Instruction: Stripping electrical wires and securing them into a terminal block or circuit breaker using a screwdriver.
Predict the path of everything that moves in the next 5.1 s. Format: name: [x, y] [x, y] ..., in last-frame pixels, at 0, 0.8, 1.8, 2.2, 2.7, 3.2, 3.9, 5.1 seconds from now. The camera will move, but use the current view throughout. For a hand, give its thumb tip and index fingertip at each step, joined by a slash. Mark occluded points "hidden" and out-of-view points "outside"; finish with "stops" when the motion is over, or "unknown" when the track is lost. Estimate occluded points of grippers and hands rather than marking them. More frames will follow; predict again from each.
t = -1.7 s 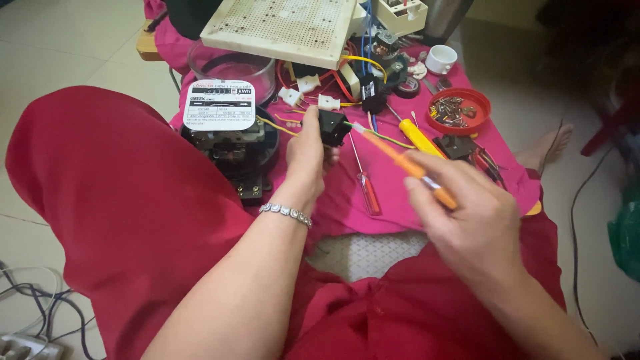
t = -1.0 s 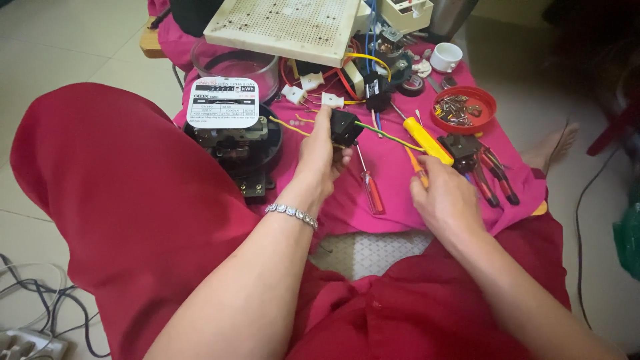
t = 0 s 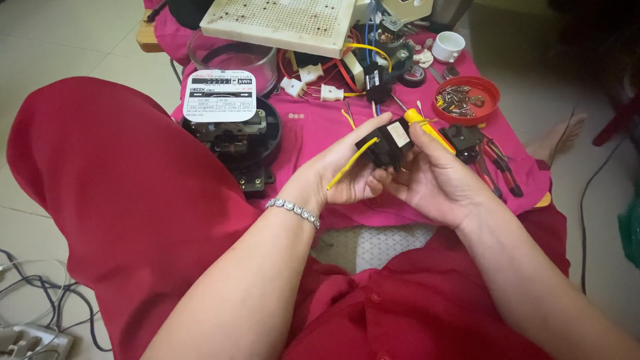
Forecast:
black circuit breaker with yellow leads: [388, 143] [417, 147] [425, 122] [420, 122] [419, 120] [414, 117] [405, 118] [378, 116]
short yellow wire: hidden [325, 125] [339, 104] [345, 101] [345, 94] [343, 93] [339, 97] [314, 118]
left hand: [385, 107]/[396, 159] [352, 133]/[341, 139] [360, 100]/[355, 103] [367, 97]/[359, 100] [371, 94]/[362, 94] [369, 96]/[359, 95] [361, 101]/[352, 100] [350, 110]/[347, 113]
right hand: [418, 121]/[410, 149] [441, 132]/[434, 141] [461, 116]/[434, 130] [458, 116]/[426, 133] [458, 116]/[426, 133] [453, 112]/[430, 124] [442, 111]/[425, 124] [403, 94]/[396, 112]

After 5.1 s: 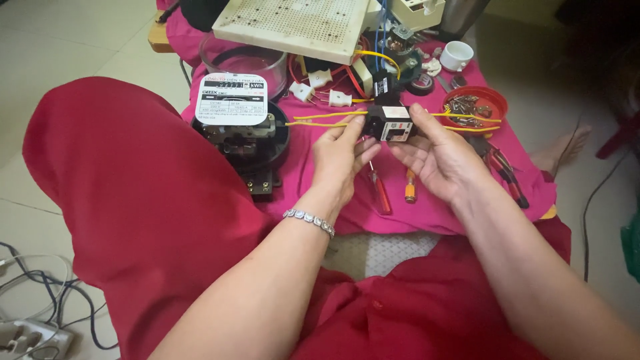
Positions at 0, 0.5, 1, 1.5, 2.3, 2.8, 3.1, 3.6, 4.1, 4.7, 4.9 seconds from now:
black circuit breaker with yellow leads: [389, 124] [388, 124] [368, 115] [351, 120] [359, 126] [361, 126] [361, 126] [364, 127] stops
red-handled screwdriver: [378, 185] [378, 185] [378, 185] [384, 177] [434, 194] [432, 193] [432, 192] [425, 193] [429, 191] [428, 197] [430, 205]
short yellow wire: [325, 124] [324, 136] [312, 141] [301, 151] [306, 150] [308, 150] [309, 149] stops
left hand: [361, 118]/[357, 120] [360, 120]/[362, 125] [343, 121]/[342, 120] [329, 128]/[327, 126] [337, 128]/[333, 127] [338, 129]/[336, 126] [339, 129]/[337, 127] [342, 130]/[342, 127] stops
right hand: [416, 103]/[407, 120] [410, 100]/[404, 123] [425, 154]/[426, 155] [376, 198]/[386, 171] [434, 220]/[428, 198] [432, 220]/[427, 198] [431, 218]/[427, 198] [436, 200]/[421, 199] [433, 209]/[422, 198] [430, 218]/[425, 202] [433, 204]/[418, 204]

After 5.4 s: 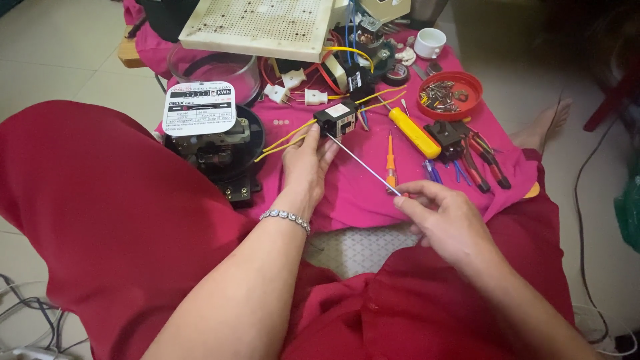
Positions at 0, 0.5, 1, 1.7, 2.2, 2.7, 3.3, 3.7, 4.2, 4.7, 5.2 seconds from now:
right hand: [404, 205]/[400, 193] [392, 206]/[395, 197] [401, 193]/[391, 202] [391, 202]/[390, 196] [402, 192]/[386, 197] [399, 205]/[390, 194] [391, 206]/[388, 193] [406, 194]/[385, 196] [393, 204]/[389, 193] [396, 199]/[387, 193] [398, 199]/[387, 195]

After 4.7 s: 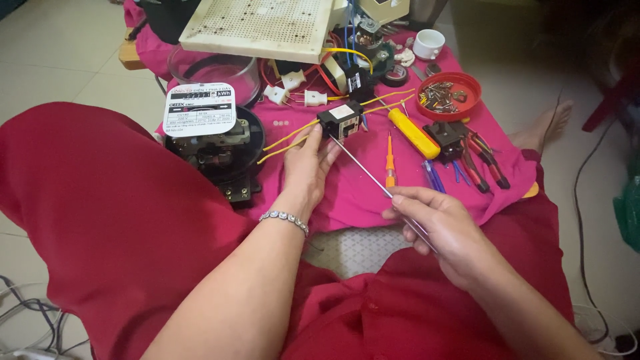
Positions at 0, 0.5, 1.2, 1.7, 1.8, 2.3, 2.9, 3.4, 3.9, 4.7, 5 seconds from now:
right hand: [396, 199]/[387, 193] [397, 198]/[387, 194] [393, 208]/[390, 195] [405, 195]/[387, 197] [392, 194]/[383, 194] [393, 204]/[386, 187] [394, 204]/[385, 182] [400, 193]/[386, 180] [396, 201]/[388, 183] [401, 194]/[389, 192] [409, 194]/[391, 200]

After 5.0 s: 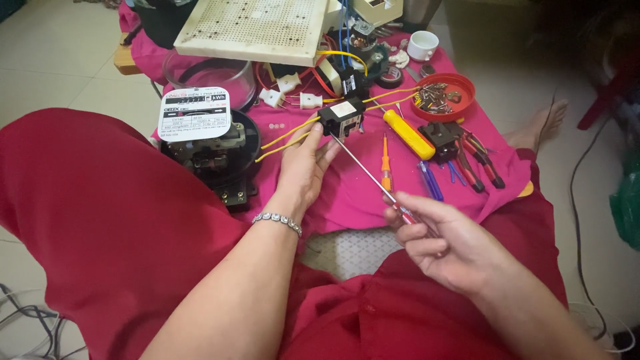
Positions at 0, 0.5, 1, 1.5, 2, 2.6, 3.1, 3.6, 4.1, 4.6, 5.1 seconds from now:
black circuit breaker with yellow leads: [341, 116] [340, 115] [339, 112] [339, 111] [339, 113] [342, 111] [338, 113] [339, 114] [335, 113] [335, 117] [324, 116]
red-handled screwdriver: [390, 197] [391, 194] [387, 194] [390, 194] [387, 189] [389, 188] [387, 195] [388, 196] [381, 190] [382, 189] [374, 188]
short yellow wire: [286, 146] [283, 143] [282, 143] [281, 142] [280, 142] [283, 138] [281, 144] [282, 143] [279, 143] [281, 145] [277, 156]
left hand: [317, 126]/[318, 120] [315, 126]/[318, 113] [313, 125]/[316, 117] [314, 124]/[316, 116] [316, 119]/[314, 111] [318, 123]/[318, 108] [314, 125]/[316, 118] [314, 126]/[316, 118] [311, 125]/[313, 116] [311, 126]/[312, 119] [302, 122]/[304, 119]
right hand: [404, 194]/[387, 200] [405, 198]/[386, 191] [392, 209]/[385, 195] [416, 194]/[392, 196] [398, 199]/[389, 191] [398, 205]/[390, 188] [400, 203]/[388, 193] [408, 197]/[391, 196] [389, 202]/[376, 185] [404, 187]/[395, 199] [381, 185]/[368, 188]

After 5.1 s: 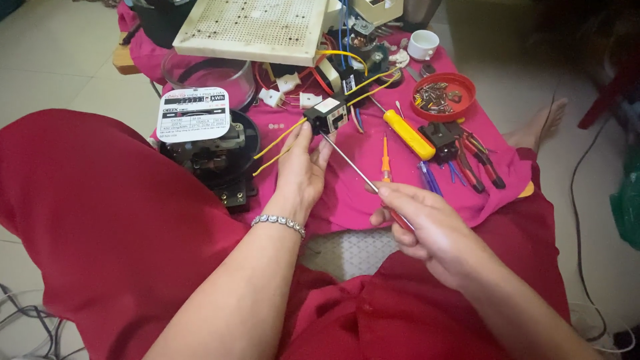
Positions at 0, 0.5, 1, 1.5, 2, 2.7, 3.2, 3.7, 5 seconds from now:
red-handled screwdriver: [376, 190] [380, 185] [376, 185] [377, 186] [374, 187] [371, 186] [375, 189] [372, 193] [396, 182]
short yellow wire: [278, 157] [269, 150] [272, 147] [271, 145] [268, 150] [269, 153] [267, 160] [269, 161] [264, 144]
left hand: [304, 122]/[306, 119] [294, 123]/[304, 120] [296, 116]/[304, 119] [293, 113]/[301, 113] [284, 114]/[298, 109] [289, 113]/[299, 113] [301, 110]/[299, 117] [307, 115]/[303, 117] [295, 118]/[300, 113]
right hand: [384, 186]/[370, 190] [393, 193]/[374, 186] [382, 196]/[379, 183] [382, 198]/[377, 186] [380, 202]/[372, 191] [380, 198]/[371, 191] [379, 205]/[374, 190] [378, 201]/[367, 194] [404, 198]/[394, 186]

